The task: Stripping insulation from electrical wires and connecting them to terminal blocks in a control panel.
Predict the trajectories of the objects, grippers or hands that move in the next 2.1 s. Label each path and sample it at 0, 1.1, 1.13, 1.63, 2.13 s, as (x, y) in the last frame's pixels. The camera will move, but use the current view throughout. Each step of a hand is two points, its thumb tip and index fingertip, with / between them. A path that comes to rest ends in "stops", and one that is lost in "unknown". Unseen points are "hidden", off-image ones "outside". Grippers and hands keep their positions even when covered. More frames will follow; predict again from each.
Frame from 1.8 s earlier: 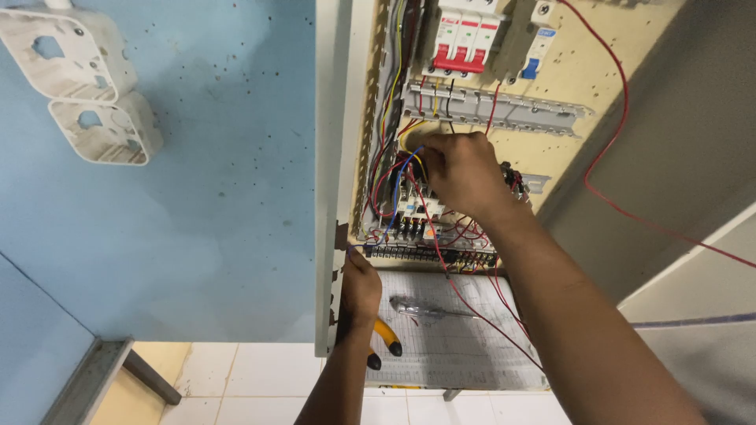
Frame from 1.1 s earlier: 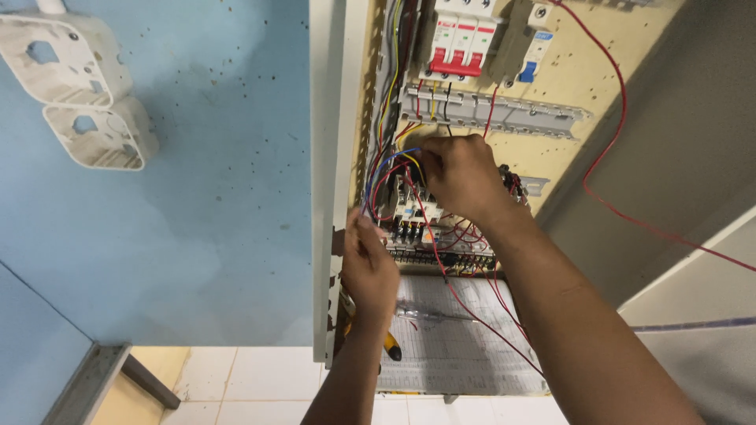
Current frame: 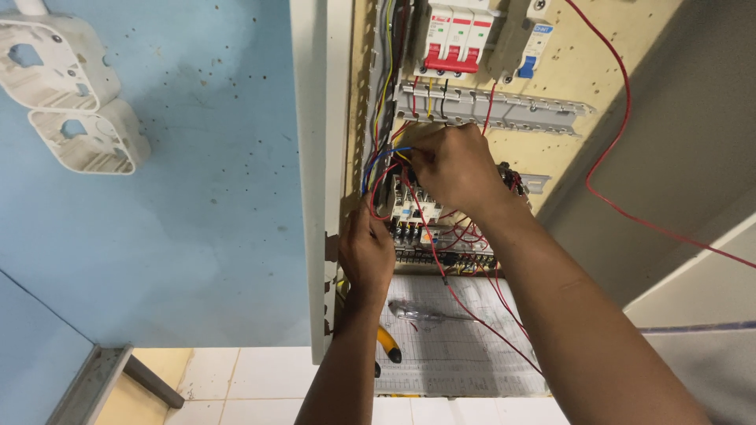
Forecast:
blue wire: (367, 172) (415, 153) (420, 153) (484, 423) outside
yellow-handled needle-nose pliers: (382, 336) (382, 336) (382, 336) (382, 336) (354, 299)
left hand: (368, 213)/(371, 194) (408, 165)/(406, 168) (412, 168)/(412, 172) (433, 377)/(427, 353) (386, 338)/(372, 317)
right hand: (414, 158)/(417, 165) (433, 156)/(416, 149) (435, 157)/(417, 150) (507, 397)/(499, 378) outside

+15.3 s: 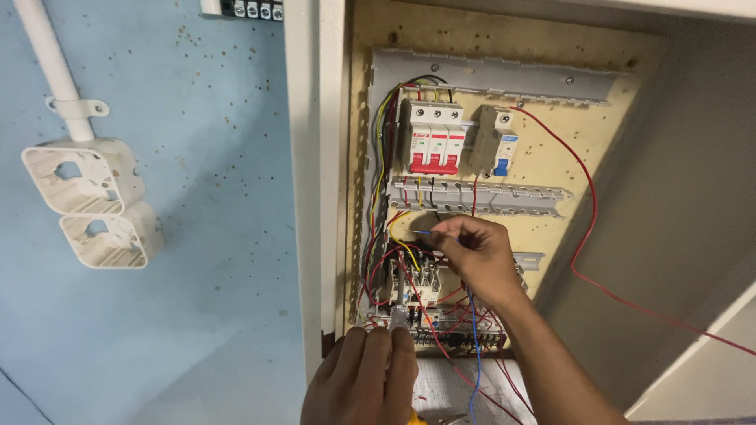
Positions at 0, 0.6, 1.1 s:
clear-handled screwdriver: (399, 313) (408, 298) (418, 296)
left hand: (405, 339)/(401, 335) (416, 317)/(408, 316) (455, 353)/(437, 325)
right hand: (430, 237)/(435, 246) (441, 246)/(438, 242) (442, 249)/(438, 245)

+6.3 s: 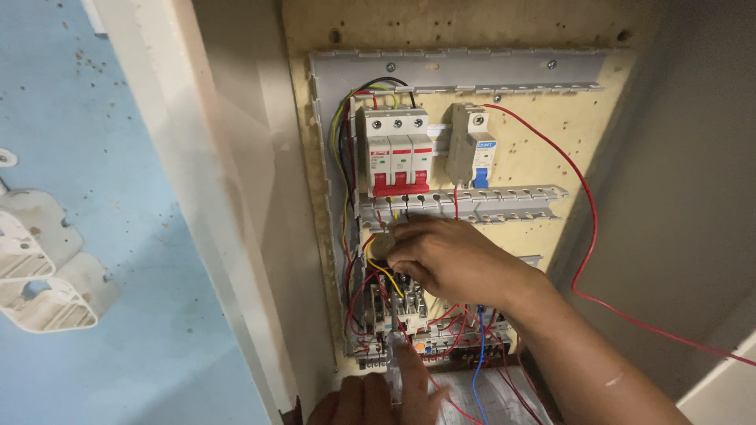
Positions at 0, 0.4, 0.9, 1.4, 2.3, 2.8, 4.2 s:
blue wire: (481, 352) (481, 356) (484, 361) (487, 364) (487, 360) (487, 364) (479, 377)
clear-handled screwdriver: (395, 348) (393, 347) (396, 344) (408, 342) (403, 335) (401, 327) (385, 308)
left hand: (442, 374)/(398, 343) (459, 395)/(397, 338) (458, 379)/(414, 329) (432, 362)/(433, 347) (433, 362)/(426, 365) (426, 355)/(432, 341) (387, 327)/(396, 328)

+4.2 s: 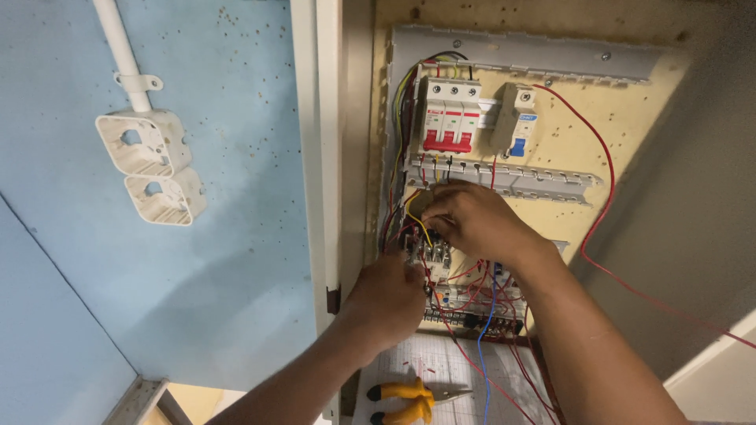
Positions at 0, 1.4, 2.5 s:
blue wire: (486, 328) (478, 347) (467, 353)
left hand: (413, 268)/(420, 274) (433, 286)/(409, 277) (429, 301)/(416, 281)
right hand: (426, 222)/(422, 224) (443, 231)/(441, 234) (442, 244)/(443, 236)

